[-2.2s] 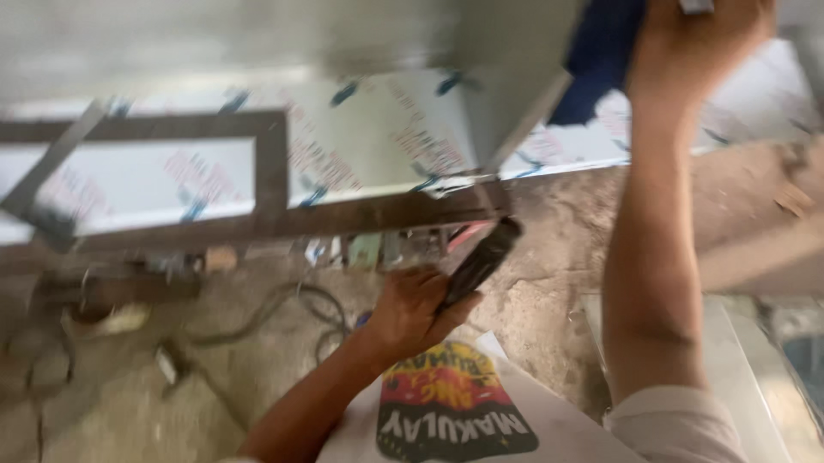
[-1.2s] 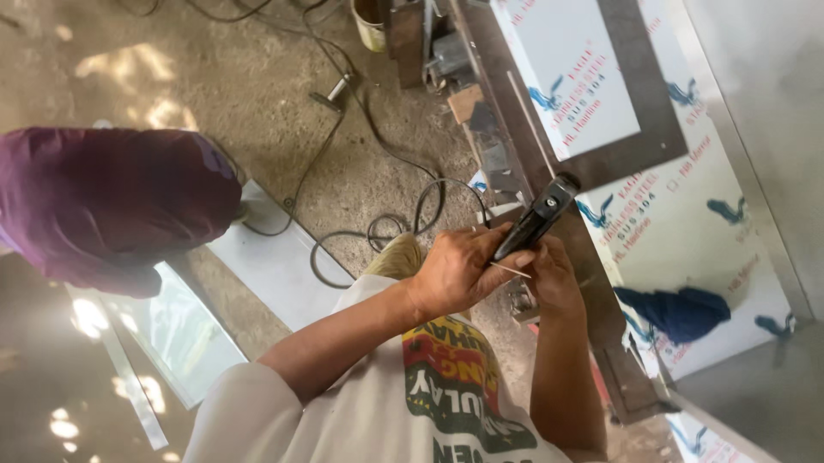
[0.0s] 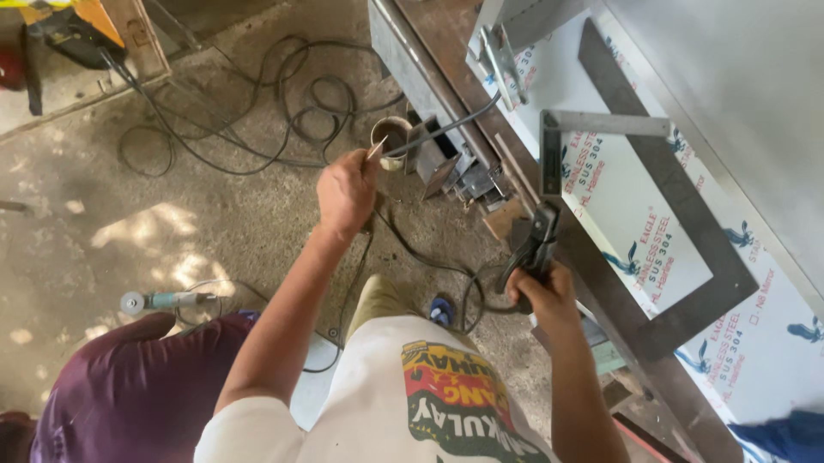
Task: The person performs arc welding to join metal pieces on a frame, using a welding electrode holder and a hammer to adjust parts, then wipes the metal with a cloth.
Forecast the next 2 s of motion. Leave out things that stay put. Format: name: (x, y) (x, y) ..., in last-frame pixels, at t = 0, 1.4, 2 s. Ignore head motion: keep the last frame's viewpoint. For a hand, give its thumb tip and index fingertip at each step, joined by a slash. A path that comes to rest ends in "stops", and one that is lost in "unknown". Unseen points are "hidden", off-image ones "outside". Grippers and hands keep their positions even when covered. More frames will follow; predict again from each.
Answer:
black welding electrode holder: (534, 251) (479, 208) (619, 415)
yellow-handled hammer: hidden outside (587, 447)
left hand: (377, 148)/(373, 158) outside (536, 428)/(520, 404)
right hand: (515, 272)/(516, 279) (461, 213)/(467, 215) outside/(584, 433)

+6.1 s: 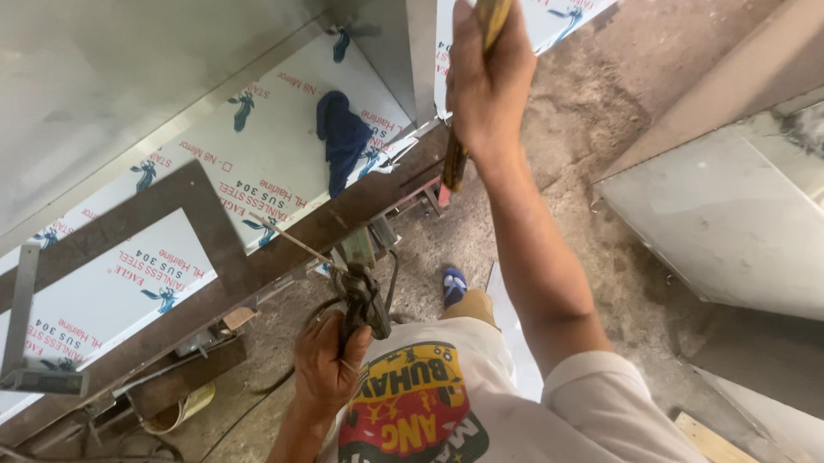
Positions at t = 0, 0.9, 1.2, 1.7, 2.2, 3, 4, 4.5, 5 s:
black welding electrode holder: (360, 298) (380, 303) (394, 294) (448, 259) (450, 266) (532, 200) (504, 163) (496, 185) (490, 180)
yellow-handled hammer: (474, 77) (520, 112) (519, 103) (516, 88) (516, 88) (516, 88) (516, 88) hidden hidden
thin spare welding rod: hidden hidden (393, 350) (416, 325) (438, 302) hidden hidden hidden hidden
left hand: (366, 326)/(352, 334) (390, 321)/(375, 339) (405, 310)/(387, 330) (461, 273)/(442, 280) (455, 282)/(436, 281) (399, 146)/(384, 164) (419, 161)/(409, 162) unknown
right hand: (468, 13)/(460, 31) (515, 85)/(517, 75) (501, 68)/(502, 69) (474, 293)/(444, 261) (452, 296)/(440, 278) (522, 223)/(518, 216) (480, 185)/(477, 169) (478, 196)/(476, 183) (470, 196)/(469, 182)

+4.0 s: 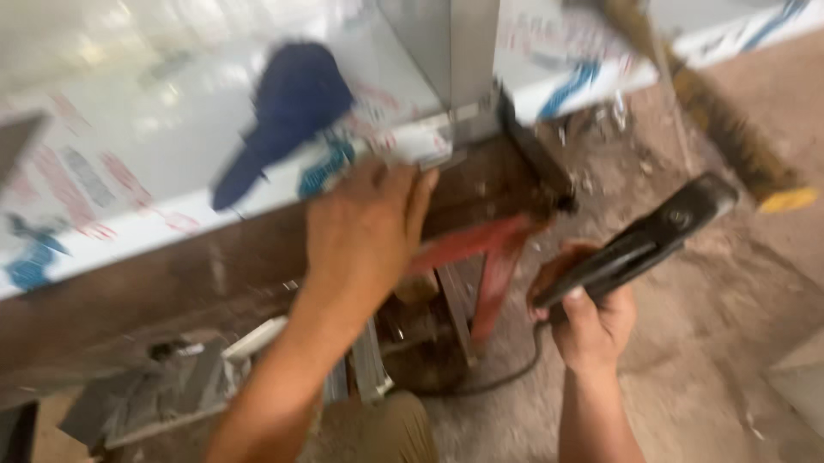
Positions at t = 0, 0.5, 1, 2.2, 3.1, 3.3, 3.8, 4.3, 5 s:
black welding electrode holder: (640, 243) (615, 294) (597, 281) (585, 272) (350, 248) (353, 248) (353, 252) (354, 253) (483, 281)
yellow-handled hammer: (689, 90) hidden hidden hidden (604, 291) (535, 271) (528, 262) (601, 300) hidden
thin spare welding rod: hidden hidden hidden hidden (246, 311) (254, 312) (264, 307) (256, 321) (415, 353)
right hand: (570, 288)/(563, 252) (560, 315)/(557, 286) (539, 312)/(538, 281) (557, 336)/(550, 287) (622, 212)/(607, 206) (532, 298)/(510, 287) (529, 271)/(525, 286) (556, 241)/(557, 260) (443, 336)/(473, 297)

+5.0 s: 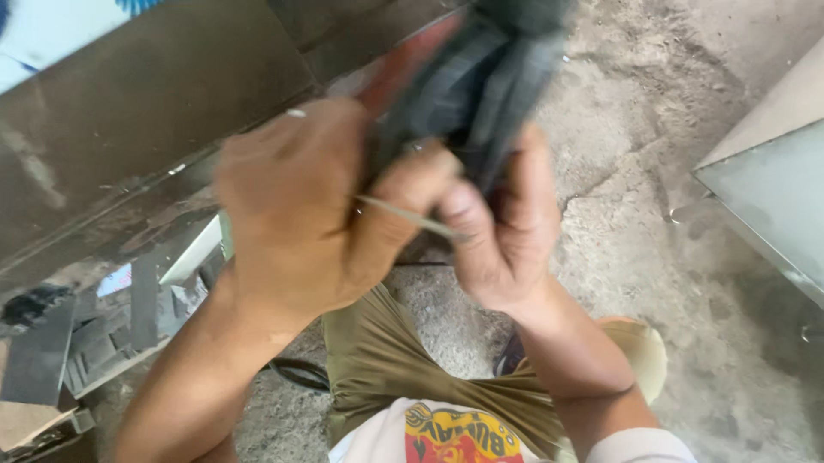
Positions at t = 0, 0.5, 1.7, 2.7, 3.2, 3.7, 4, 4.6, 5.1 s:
black welding electrode holder: (483, 90) (536, 87) (486, 79) (481, 69) stops
thin spare welding rod: (406, 216) (441, 183) (434, 175) (435, 164) stops
left hand: (422, 146)/(363, 150) (442, 149)/(350, 128) (429, 131)/(428, 25) (398, 110)/(425, 33) (394, 100)/(425, 26) (394, 105)/(426, 35) (398, 102)/(426, 30) (399, 105)/(430, 28) (377, 100)/(428, 26)
right hand: (433, 188)/(464, 126) (499, 158)/(553, 100) (467, 144)/(527, 81) (459, 137)/(523, 71) (457, 131)/(519, 63) (454, 135)/(518, 68) (456, 134)/(520, 63) (457, 133)/(522, 62) (462, 132)/(519, 69)

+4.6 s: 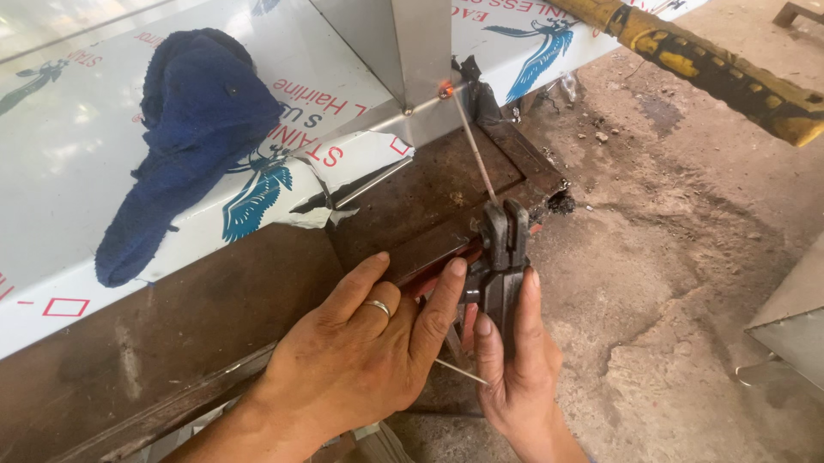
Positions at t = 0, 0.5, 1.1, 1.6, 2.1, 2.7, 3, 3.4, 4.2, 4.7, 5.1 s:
left hand: (427, 312)/(454, 260) (408, 308)/(452, 257) (408, 318)/(450, 260) (427, 317)/(452, 260) (391, 302)/(455, 255) (418, 318)/(445, 258) (411, 315)/(448, 256) (421, 316)/(453, 266) (432, 325)/(450, 268) (424, 316)/(448, 265) (425, 317)/(447, 263)
right hand: (482, 320)/(536, 273) (486, 320)/(535, 274) (484, 321)/(535, 271) (485, 321)/(534, 272) (485, 318)/(531, 263) (484, 317)/(532, 268) (486, 312)/(533, 259) (488, 314)/(535, 261) (494, 319)/(546, 264) (488, 314)/(540, 256) (489, 315)/(539, 255)

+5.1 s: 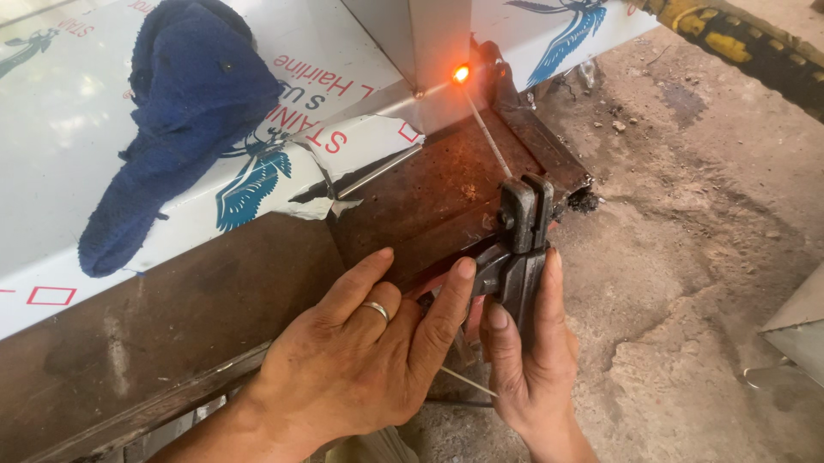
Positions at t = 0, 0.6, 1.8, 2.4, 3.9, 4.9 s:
black welding electrode holder: (520, 250) (526, 250) (523, 246) (549, 241) (536, 238) (534, 236)
thin spare welding rod: (466, 381) (468, 383) (468, 383) (464, 400) stops
left hand: (433, 317)/(459, 262) (451, 326)/(466, 264) (420, 318)/(465, 261) (420, 332)/(465, 269) (436, 326)/(464, 260) (434, 328)/(459, 265)
right hand: (499, 314)/(556, 254) (507, 317)/(563, 259) (504, 314)/(561, 251) (527, 321)/(594, 249) (520, 314)/(581, 241) (519, 312)/(577, 240)

